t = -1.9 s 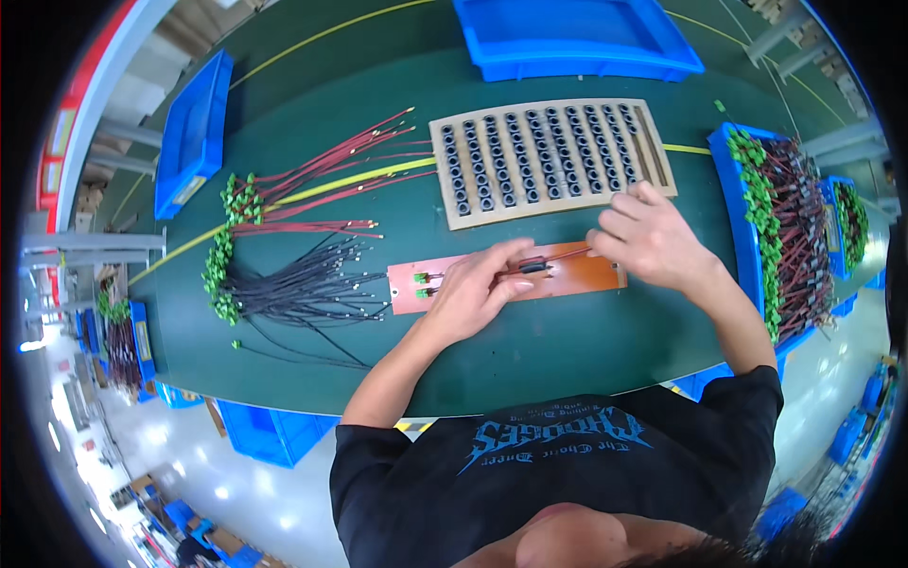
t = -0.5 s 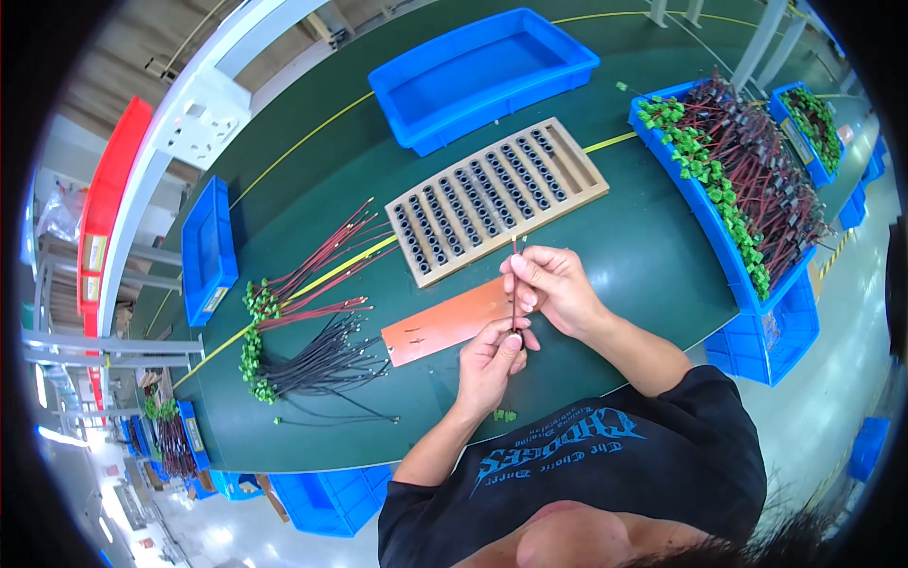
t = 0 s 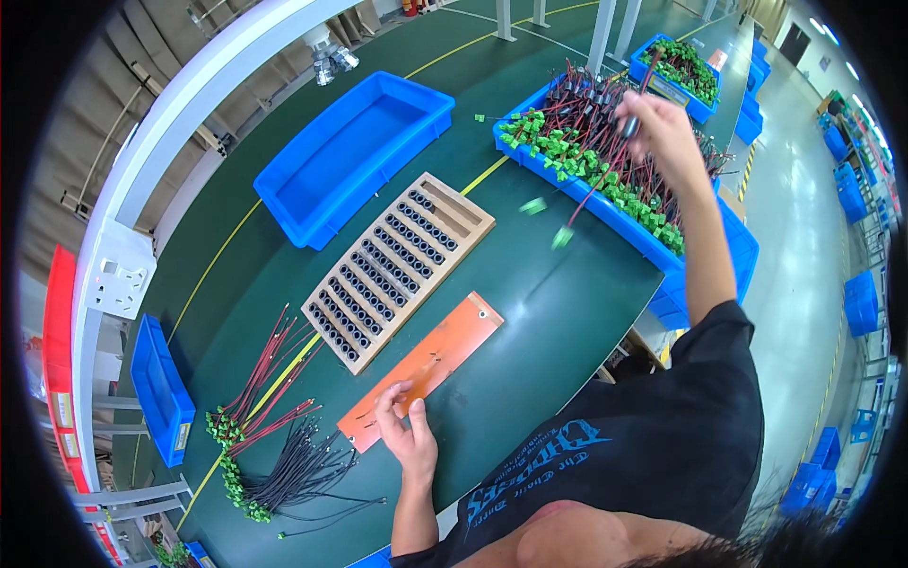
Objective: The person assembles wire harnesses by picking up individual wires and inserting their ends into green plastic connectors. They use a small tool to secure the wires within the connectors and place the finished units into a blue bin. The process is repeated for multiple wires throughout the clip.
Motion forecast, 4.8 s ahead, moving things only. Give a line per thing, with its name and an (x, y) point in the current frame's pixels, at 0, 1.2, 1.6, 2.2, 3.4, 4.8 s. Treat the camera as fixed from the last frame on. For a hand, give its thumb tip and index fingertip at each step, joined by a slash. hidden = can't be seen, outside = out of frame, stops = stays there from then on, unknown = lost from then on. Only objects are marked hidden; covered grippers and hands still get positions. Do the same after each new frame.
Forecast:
red and black wire pair with green connectors: hidden hidden hidden (265, 440) (251, 475) (254, 482)
left hand: (418, 400)/(398, 385) (290, 443)/(288, 430) (276, 425)/(275, 418) (274, 423)/(270, 415) (255, 472)/(253, 469) (263, 478)/(257, 472)
right hand: (624, 101)/(615, 122) (439, 182)/(446, 181) (437, 187)/(444, 186) stops

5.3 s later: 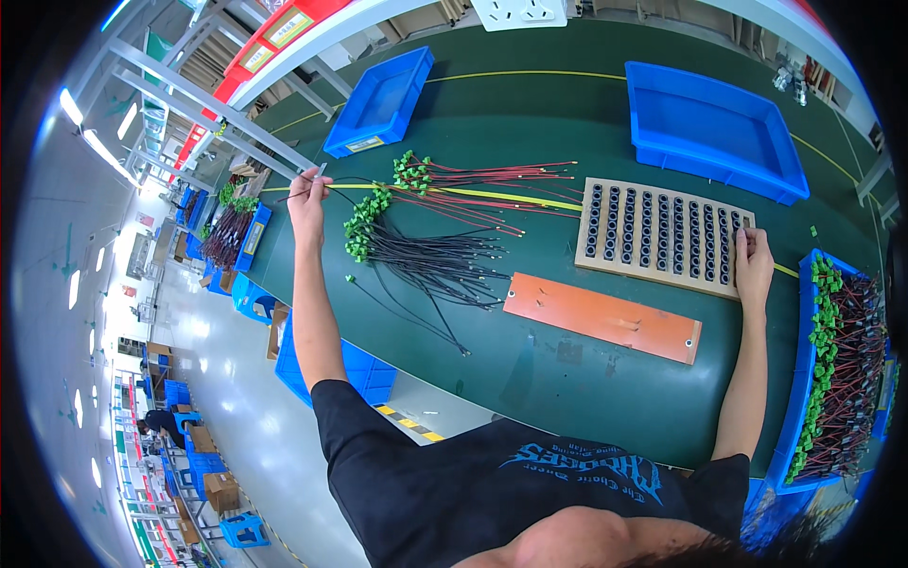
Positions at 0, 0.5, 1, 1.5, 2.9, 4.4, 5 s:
red and black wire pair with green connectors: (312, 187) (335, 173) (555, 245) (615, 332) (621, 336) (617, 327) (619, 323)
black cylindrical ferrite core: (748, 233) (750, 236) (714, 271) (694, 310) (673, 321) (587, 317) (589, 314)
left hand: (315, 176)/(310, 168) (332, 160)/(336, 150) (540, 244)/(543, 245) (607, 335)/(606, 343) (611, 338)/(613, 347) (525, 295)/(537, 286) (533, 293)/(542, 288)
right hand: (742, 231)/(745, 234) (742, 231)/(745, 234) (734, 262)/(722, 255) (701, 309)/(685, 298) (690, 321)/(670, 301) (586, 315)/(577, 305) (586, 311)/(578, 302)

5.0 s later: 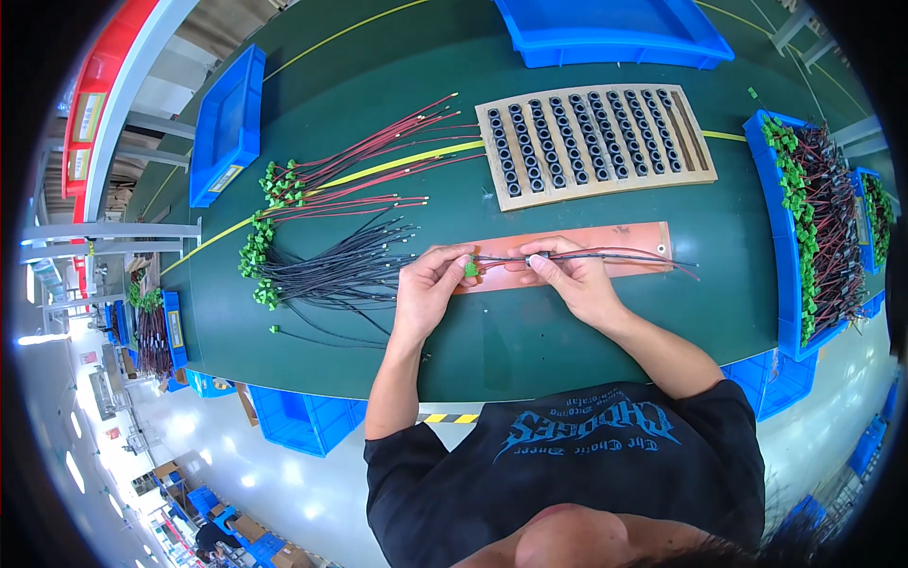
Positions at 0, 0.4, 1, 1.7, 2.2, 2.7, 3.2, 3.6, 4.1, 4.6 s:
red and black wire pair with green connectors: (575, 256) (573, 255) (574, 255) (512, 236) (541, 242) (557, 231) (559, 234) (572, 250) stops
black cylindrical ferrite core: (538, 260) (536, 260) (536, 259) (534, 256) (535, 258) (574, 237) stops
left hand: (465, 261)/(472, 249) (467, 283)/(468, 264) (468, 277)/(470, 263) (445, 223)/(454, 187) (523, 227)/(530, 215) (529, 225)/(533, 213) (544, 237)/(545, 228) (554, 253)/(561, 250) stops
right hand: (534, 259)/(520, 251) (532, 261)/(518, 252) (535, 266)/(518, 252) (520, 261)/(517, 253) (527, 262)/(523, 254) (570, 244)/(570, 230) (585, 227)/(592, 225) (584, 231)/(594, 228) (584, 234)/(594, 229) (593, 239)/(591, 232)

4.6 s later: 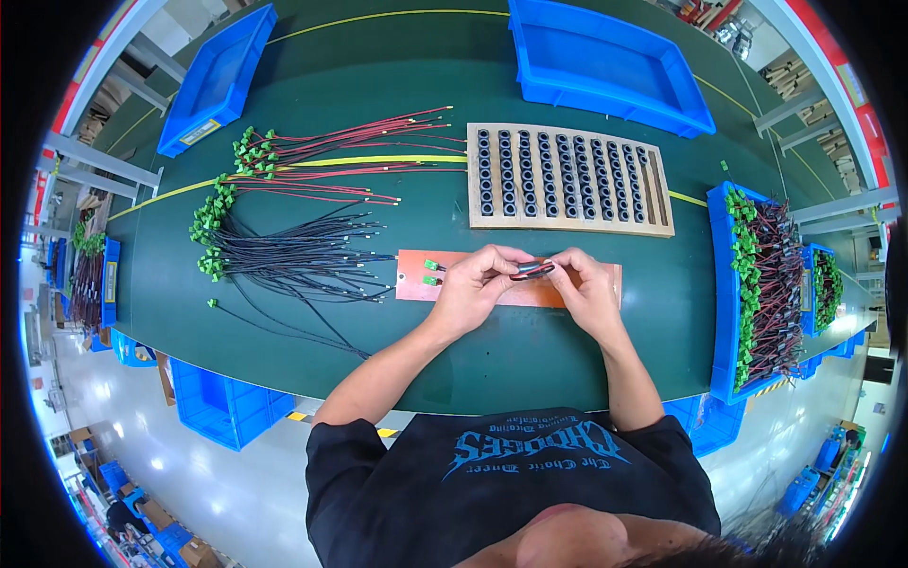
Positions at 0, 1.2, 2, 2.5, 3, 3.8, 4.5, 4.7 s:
black cylindrical ferrite core: (529, 270) (527, 279) (516, 281) (520, 286) (519, 281) (527, 280) stops
left hand: (512, 277)/(512, 275) (533, 281)/(538, 283) (525, 279)/(528, 270) (513, 295)/(520, 285) (518, 290)/(511, 284) (521, 286)/(523, 281) stops
right hand: (550, 269)/(549, 263) (569, 267)/(567, 274) (564, 274)/(568, 282) (569, 278)/(575, 281) (580, 274)/(588, 282) (584, 275)/(594, 288) (567, 282)/(571, 280) (564, 284)/(570, 283)

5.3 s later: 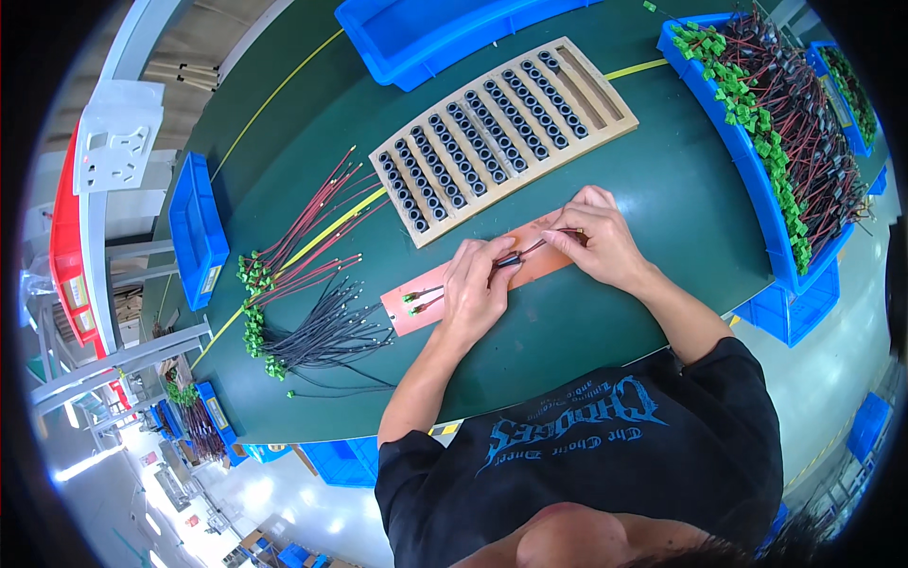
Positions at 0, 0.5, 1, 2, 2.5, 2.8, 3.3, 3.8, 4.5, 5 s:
red and black wire pair with green connectors: (504, 263) (513, 259) (517, 258) (480, 259) (491, 268) (490, 262) (508, 301) (523, 290) stops
black cylindrical ferrite core: (506, 260) (513, 259) (515, 261) (477, 259) (487, 259) (493, 259) (509, 300) (525, 290) stops
left hand: (512, 267)/(507, 241) (514, 261)/(507, 240) (539, 250)/(538, 245) (490, 264)/(478, 258) (497, 277)/(485, 281) (488, 267)/(484, 245) (512, 308)/(522, 284) (532, 293)/(531, 274) (522, 290)/(534, 292) (520, 291)/(538, 291)
right hand: (549, 238)/(554, 234) (554, 234)/(564, 234) (551, 239)/(561, 239) (504, 256)/(507, 240) (515, 257)/(521, 242) (533, 204)/(526, 200) (506, 256)/(493, 240) (513, 253)/(506, 248) (520, 242)/(505, 242) (521, 244)/(508, 245)

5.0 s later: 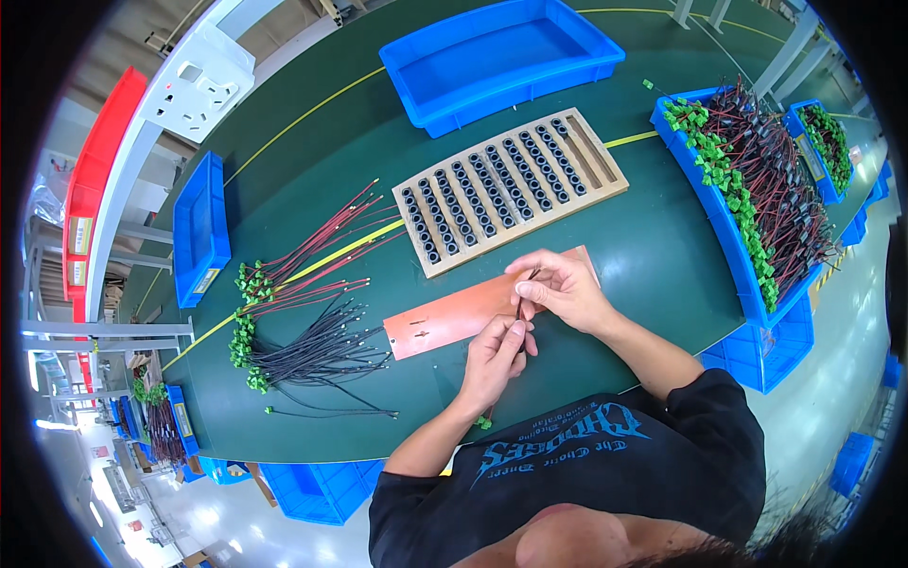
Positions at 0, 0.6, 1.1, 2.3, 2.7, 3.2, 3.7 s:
red and black wire pair with green connectors: (516, 322) (527, 337) (523, 336) (762, 141) (765, 133) hidden hidden
black cylindrical ferrite core: (516, 328) (527, 340) (523, 336) (770, 131) hidden hidden hidden
left hand: (515, 326)/(531, 327) (534, 343)/(542, 323) (510, 323)/(545, 321) (515, 329)/(522, 325) (526, 331)/(529, 328) (538, 332)/(538, 326) (400, 313)/(404, 301)
right hand: (523, 280)/(510, 281) (543, 254)/(526, 279) (536, 260)/(526, 285) (773, 103)/(765, 118) (759, 115)/(774, 124) (585, 125)/(586, 117) (569, 124)/(578, 120)

